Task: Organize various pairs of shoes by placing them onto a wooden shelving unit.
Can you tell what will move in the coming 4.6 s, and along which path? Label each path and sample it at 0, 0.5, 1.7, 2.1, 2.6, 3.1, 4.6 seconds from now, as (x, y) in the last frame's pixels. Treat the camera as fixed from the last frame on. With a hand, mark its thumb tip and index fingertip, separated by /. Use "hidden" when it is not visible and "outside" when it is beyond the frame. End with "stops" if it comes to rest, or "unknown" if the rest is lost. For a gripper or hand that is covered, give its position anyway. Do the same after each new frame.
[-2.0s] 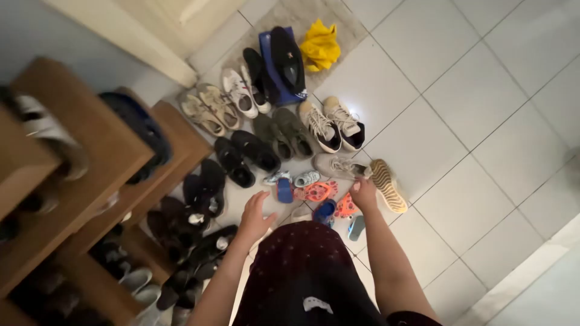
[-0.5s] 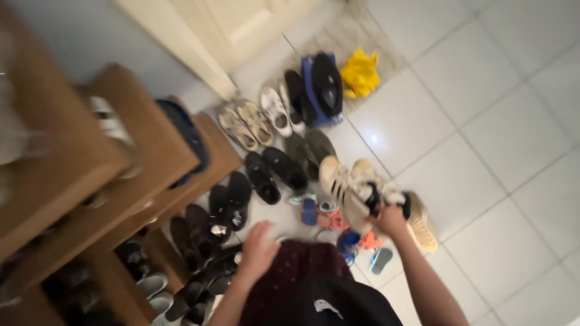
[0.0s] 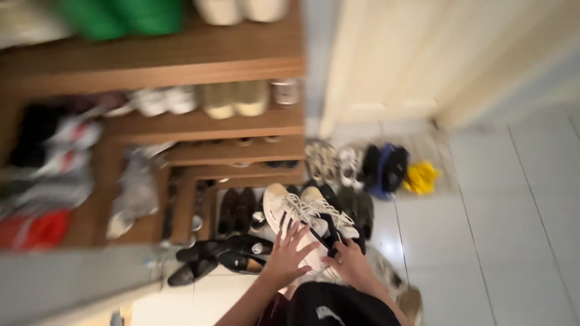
pair of white Adidas high-top sneakers: (311, 222) (174, 216) hidden outside outside outside outside
left hand: (310, 272)/(319, 243) (226, 272)/(211, 238) unknown
right hand: (323, 260)/(334, 251) (228, 246)/(229, 222) unknown

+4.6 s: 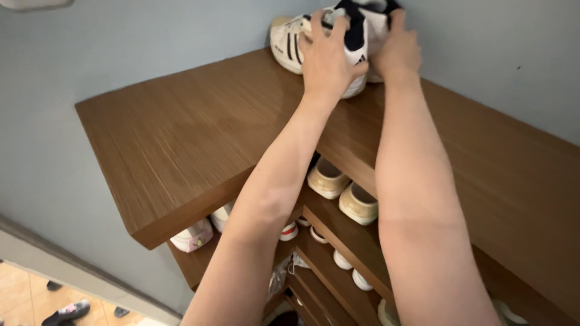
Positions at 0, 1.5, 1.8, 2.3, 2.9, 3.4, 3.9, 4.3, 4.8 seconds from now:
pair of white Adidas high-top sneakers: (333, 43) (331, 46) (313, 73) hidden hidden hidden hidden hidden hidden
left hand: (363, 70)/(348, 23) (355, 59)/(339, 11) (308, 194)/(328, 140) (283, 288)/(298, 285) outside outside outside outside outside

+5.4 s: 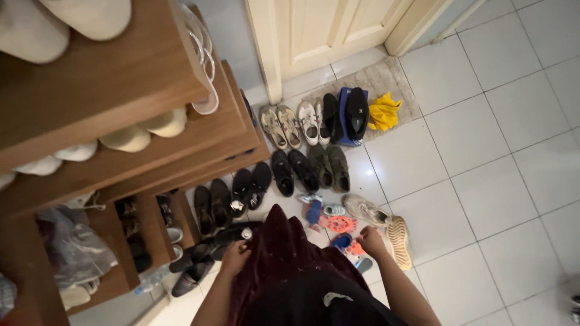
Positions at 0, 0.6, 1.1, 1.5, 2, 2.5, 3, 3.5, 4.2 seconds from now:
pair of beige striped sneakers: (280, 127) (280, 127) (280, 127) (280, 127) (280, 127) (287, 129) (300, 142) (289, 195) (127, 315)
pair of white sneakers with blue and red stripes: (313, 122) (313, 122) (313, 122) (313, 122) (313, 122) (320, 125) (327, 144) (339, 192) (327, 206)
left hand: (255, 245)/(247, 234) (259, 240)/(254, 229) (276, 225)/(271, 215) (292, 179)/(290, 169) (300, 154)/(302, 141) (302, 154)/(297, 146) (308, 159)/(298, 149) (296, 215)/(284, 201) outside
right hand: (357, 238)/(362, 232) (355, 244)/(360, 241) (335, 226)/(339, 220) (327, 179)/(331, 170) (324, 149)/(322, 138) (323, 147)/(324, 139) (327, 161)/(334, 151) (341, 214)/(345, 199) (339, 229)/(343, 208)

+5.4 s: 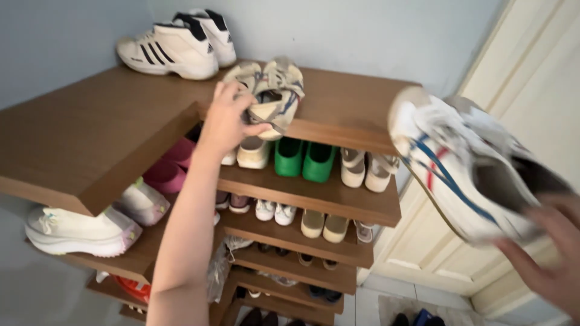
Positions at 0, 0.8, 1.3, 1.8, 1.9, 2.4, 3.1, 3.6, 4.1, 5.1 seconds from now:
pair of beige striped sneakers: (266, 93) (255, 91) (252, 86) (252, 70) (252, 70) (261, 66) (260, 67) (242, 81) stops
pair of white sneakers with blue and red stripes: (476, 168) (358, 92) (367, 84) (367, 84) (367, 84) (367, 84) (367, 84) (367, 84) (362, 85) (238, 45)
left hand: (266, 129)/(253, 105) (254, 116)/(238, 74) (238, 114)/(230, 84) (233, 94)/(228, 67) (237, 95)/(231, 68) (240, 87)/(237, 64) (235, 90)/(232, 64) (335, 105)/(326, 71) (361, 123)/(362, 87) (230, 69)/(220, 31)
right hand: (504, 241)/(526, 223) (370, 121)/(385, 88) (258, 118)/(261, 85) (258, 100)/(261, 70) (270, 101)/(272, 74) (263, 99)/(269, 72) (258, 95)/(263, 65) (381, 109)/(394, 74) (381, 117)/(398, 90) (258, 65)/(265, 32)

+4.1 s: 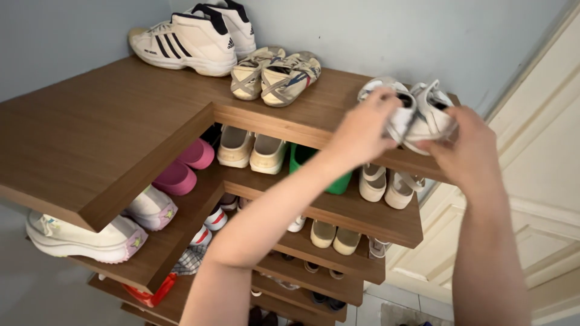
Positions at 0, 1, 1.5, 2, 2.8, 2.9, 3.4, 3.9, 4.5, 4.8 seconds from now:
pair of white sneakers with blue and red stripes: (410, 112) (264, 49) (264, 48) (266, 49) (267, 50) (266, 50) (260, 48) hidden hidden hidden
left hand: (395, 147)/(401, 107) (250, 71)/(243, 29) (260, 61)/(248, 26) (255, 59)/(240, 24) (264, 55)/(231, 10) (261, 53)/(229, 10) (241, 120)/(194, 92) outside/(257, 300) outside outside
right hand: (419, 143)/(443, 114) (282, 70)/(294, 33) (278, 67)/(289, 27) (284, 68)/(298, 21) (282, 75)/(295, 26) (284, 71)/(298, 23) (295, 155)/(302, 125) outside outside outside

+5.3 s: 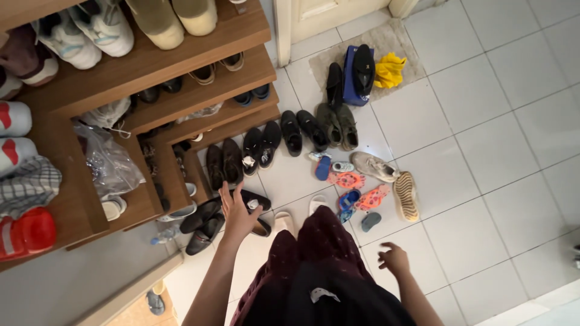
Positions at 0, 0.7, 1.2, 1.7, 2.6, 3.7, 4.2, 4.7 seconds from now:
black sneaker: (291, 132) (291, 132) (291, 132) (291, 132) (274, 138) (231, 195) (65, 196) outside
black sneaker: (313, 129) (313, 129) (313, 129) (313, 129) (292, 134) (265, 184) (158, 151) outside
left hand: (262, 206)/(242, 180) (253, 226)/(232, 210) (242, 248)/(219, 241) (268, 194)/(260, 182) (282, 163)/(282, 164) (243, 220)/(243, 216) (138, 268)/(138, 268) unknown
right hand: (379, 251)/(381, 244) (373, 239)/(374, 219) (365, 206)/(366, 184) (323, 190)/(326, 177) (303, 159)/(304, 160) (275, 205)/(266, 190) (201, 212)/(186, 211) unknown

